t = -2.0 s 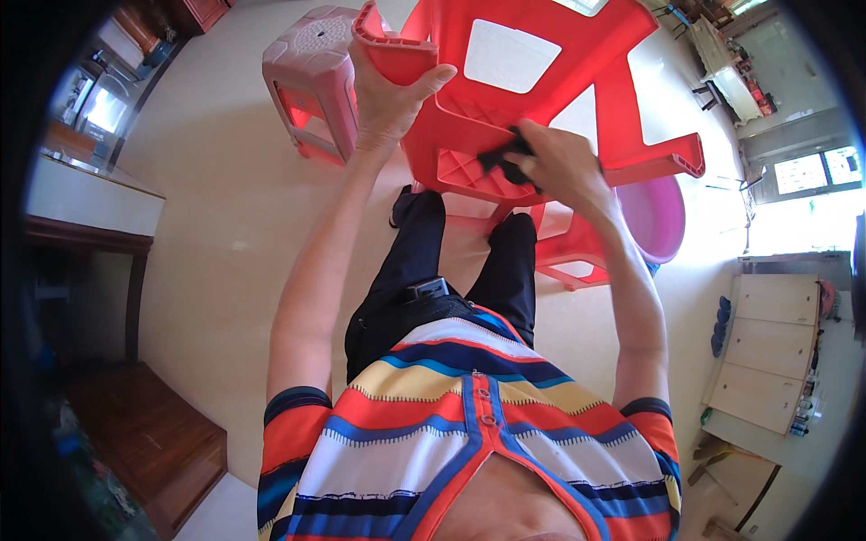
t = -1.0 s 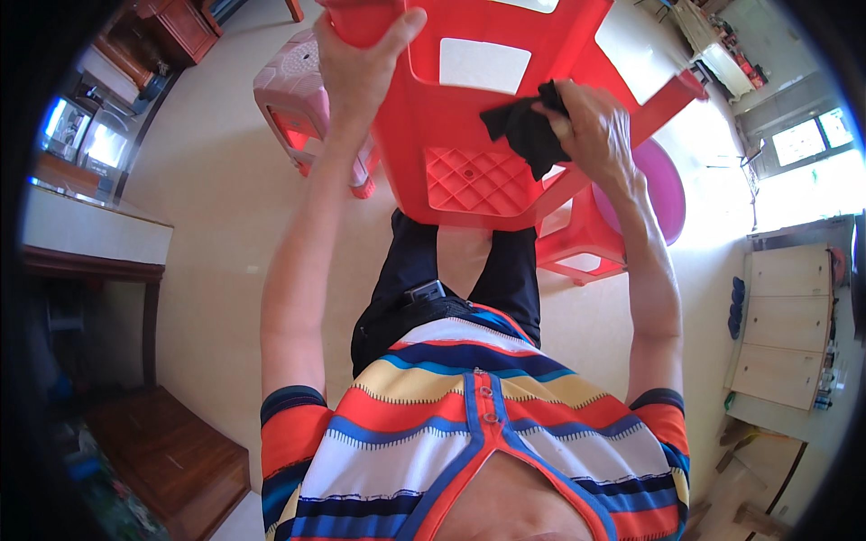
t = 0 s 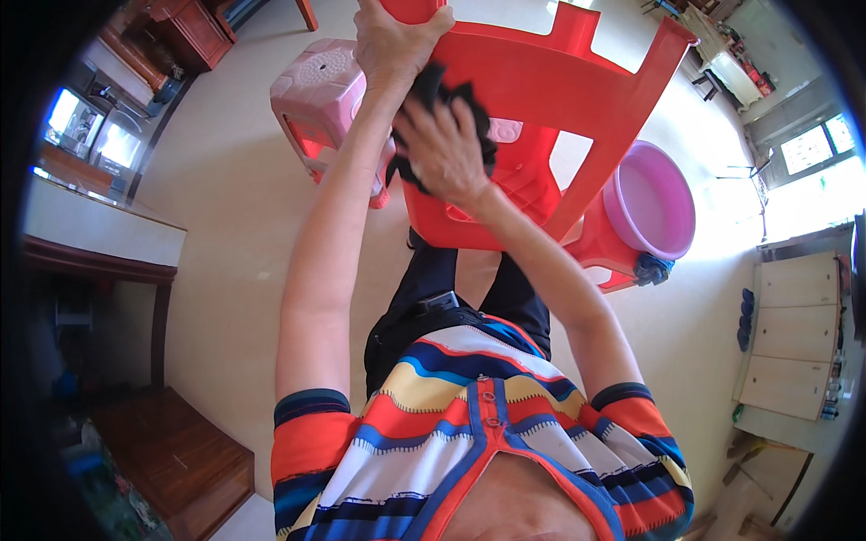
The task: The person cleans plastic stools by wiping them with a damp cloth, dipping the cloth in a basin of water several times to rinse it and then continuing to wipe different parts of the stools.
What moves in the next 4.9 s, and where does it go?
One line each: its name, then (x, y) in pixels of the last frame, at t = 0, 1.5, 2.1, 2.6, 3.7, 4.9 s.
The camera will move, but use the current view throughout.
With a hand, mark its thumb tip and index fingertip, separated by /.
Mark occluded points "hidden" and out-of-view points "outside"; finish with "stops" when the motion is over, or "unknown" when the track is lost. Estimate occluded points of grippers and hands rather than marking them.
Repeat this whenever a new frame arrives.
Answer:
red plastic stool: (521, 108) (517, 93) (518, 88) (505, 87) (512, 102) (528, 99)
black cloth: (440, 119) (482, 207) (535, 220) (599, 120) (565, 170) (545, 139)
left hand: (444, 9)/outside outside outside outside (529, 34)/outside outside
right hand: (410, 147)/(400, 112) (475, 242)/(468, 211) (530, 247)/(523, 221) (594, 114)/(621, 89) (569, 152)/(568, 138) (540, 119)/(559, 88)

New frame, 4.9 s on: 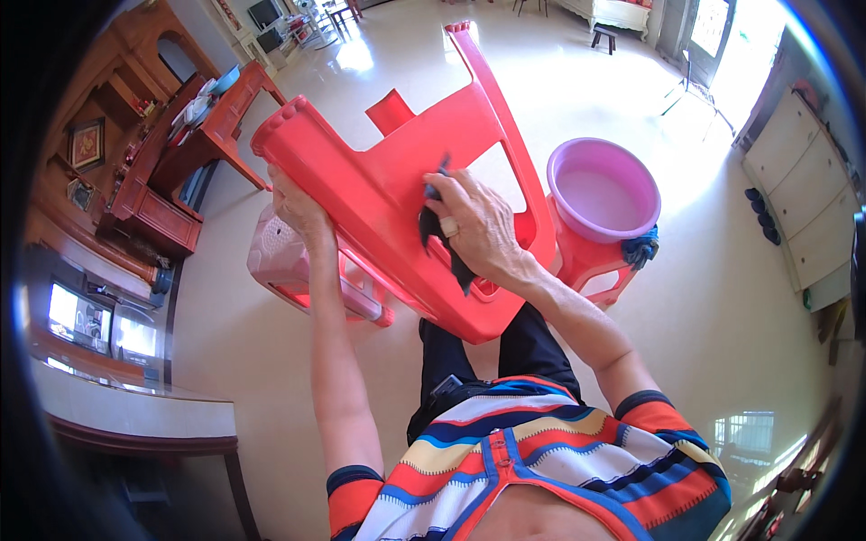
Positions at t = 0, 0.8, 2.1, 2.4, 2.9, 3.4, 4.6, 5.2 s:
red plastic stool: (419, 196) (443, 192) (444, 193) (464, 194) (457, 198) (469, 185) (425, 214) (409, 219)
black cloth: (441, 227) (381, 199) (474, 269) (462, 246) (521, 271) (481, 324) (554, 205) (537, 237)
left hand: (266, 164)/(294, 156) (288, 140)/(316, 134) (324, 104)/(326, 108) (336, 85)/(362, 102) (339, 96)/(312, 70) (349, 81)/(363, 80) (292, 172)/(277, 161) (494, 136)/(454, 125)
right hand: (429, 213)/(427, 179) (383, 259)/(378, 204) (460, 312)/(456, 277) (448, 305)/(438, 264) (517, 299)/(518, 266) (483, 309)/(483, 282) (552, 165)/(536, 165) (540, 198)/(524, 200)

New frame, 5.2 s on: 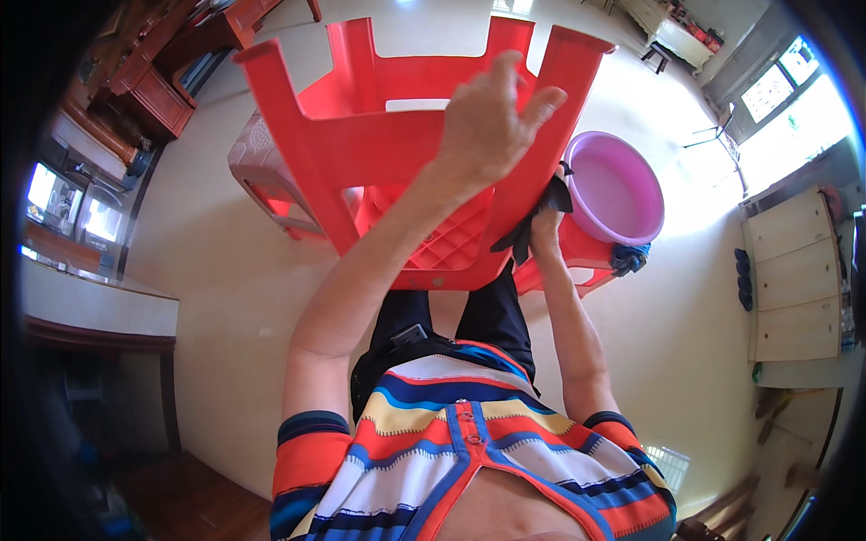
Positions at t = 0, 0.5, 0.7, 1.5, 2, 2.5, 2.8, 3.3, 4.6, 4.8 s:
red plastic stool: (419, 149) (443, 154) (436, 152) (403, 157) (418, 159) (420, 153) (429, 133) (397, 144) (461, 126) (440, 123)
black cloth: (544, 210) (508, 208) (473, 205) (489, 224) (422, 232) (531, 170) (508, 201) (499, 221) (455, 205) (455, 137)
left hand: (557, 93)/(517, 66) (428, 5)/(419, 43) (374, 3)/(381, 33) (259, 37)/(288, 41) (291, 16)/(299, 26) (321, 2)/(315, 11) (285, 11)/(272, 19) (512, 154)/(480, 152) (382, 79)/(409, 109) (382, 84)/(404, 125)
right hand: (561, 173)/(543, 169) (523, 164)/(526, 160) (480, 172)/(507, 143) (473, 245)/(483, 221) (423, 219)/(434, 183) (515, 172)/(547, 148) (494, 205)/(540, 188) (450, 237)/(505, 212) (424, 243)/(449, 190) (425, 158)/(453, 103)

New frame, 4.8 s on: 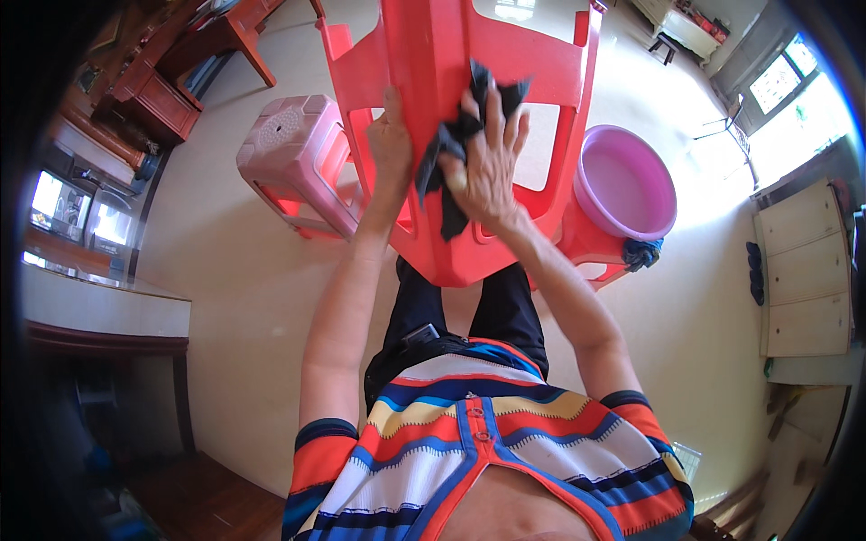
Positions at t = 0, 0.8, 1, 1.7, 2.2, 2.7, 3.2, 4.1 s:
red plastic stool: (447, 122) (442, 128) (450, 121) (445, 116) (428, 118) (410, 119) (452, 131) (459, 134)
black cloth: (463, 135) (535, 93) (546, 93) (525, 185) (513, 177) (484, 199) (464, 198) (500, 98)
left hand: (385, 84)/(411, 124) (370, 103)/(402, 134) (363, 101)/(391, 109) (402, 133)/(318, 110) (350, 135)/(306, 94) (443, 140)/(419, 146) (430, 111)/(433, 151) (376, 97)/(404, 115)
right hand: (433, 157)/(459, 101) (546, 71)/(569, 66) (552, 77)/(572, 66) (508, 189)/(552, 167) (531, 158)/(522, 154) (494, 183)/(491, 174) (459, 194)/(496, 171) (481, 94)/(527, 54)

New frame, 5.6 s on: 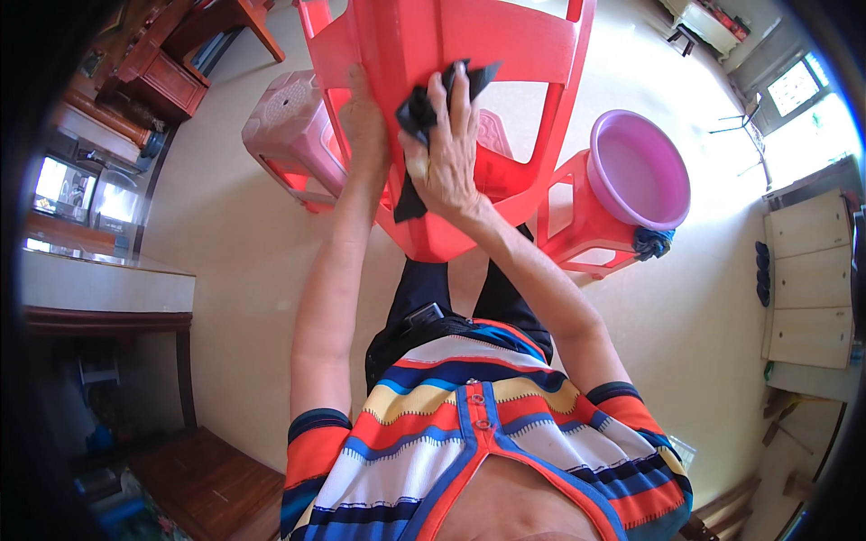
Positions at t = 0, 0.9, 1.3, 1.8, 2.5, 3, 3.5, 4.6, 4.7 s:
red plastic stool: (447, 101) (437, 105) (446, 97) (455, 99) (427, 99) (420, 102) (436, 98) (451, 101) (451, 101)
black cloth: (433, 115) (481, 199) (513, 195) (499, 40) (536, 147) (521, 159) (489, 167) (512, 50) (525, 59)
left hand: (348, 67)/(387, 86) (334, 59)/(361, 65) (333, 63)/(366, 69) (346, 66)/(376, 71) (285, 91)/(307, 96) (495, 122)/(482, 128) (426, 94)/(448, 129) (370, 62)/(398, 62) (367, 62)/(396, 62)
right hand: (403, 142)/(436, 86) (464, 230)/(479, 190) (503, 218)/(517, 183) (466, 53)/(498, 7) (562, 106)/(534, 98) (548, 120)/(512, 113) (518, 129)/(496, 123) (489, 54)/(522, 15) (507, 54)/(540, 23)

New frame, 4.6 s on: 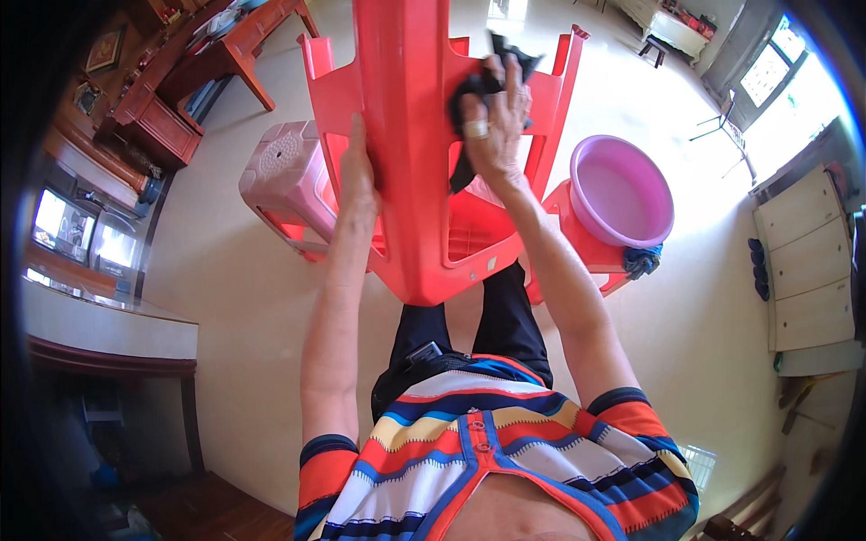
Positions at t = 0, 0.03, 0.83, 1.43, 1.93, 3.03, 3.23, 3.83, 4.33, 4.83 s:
red plastic stool: (433, 149) (433, 149) (444, 144) (436, 163) (458, 143) (474, 172) (466, 171) (471, 181) (462, 173) (452, 165)
black cloth: (484, 95) (497, 101) (420, 183) (463, 254) (476, 257) (538, 252) (529, 260) (531, 243) (504, 262) (467, 182)
left hand: (356, 117)/(382, 114) (353, 117)/(380, 114) (360, 93)/(387, 99) (343, 108)/(369, 111) (411, 132)/(424, 174) (523, 231)/(522, 237) (454, 259)/(458, 262) (355, 181)/(332, 142) (289, 114)/(321, 107) (274, 119)/(324, 148)
right hand: (463, 101)/(491, 60) (481, 99)/(508, 64) (406, 237)/(397, 190) (455, 268)/(456, 238) (473, 268)/(472, 244) (532, 252)/(533, 247) (524, 263)/(528, 258) (525, 235)/(540, 226) (495, 236)/(509, 237) (460, 203)/(468, 172)

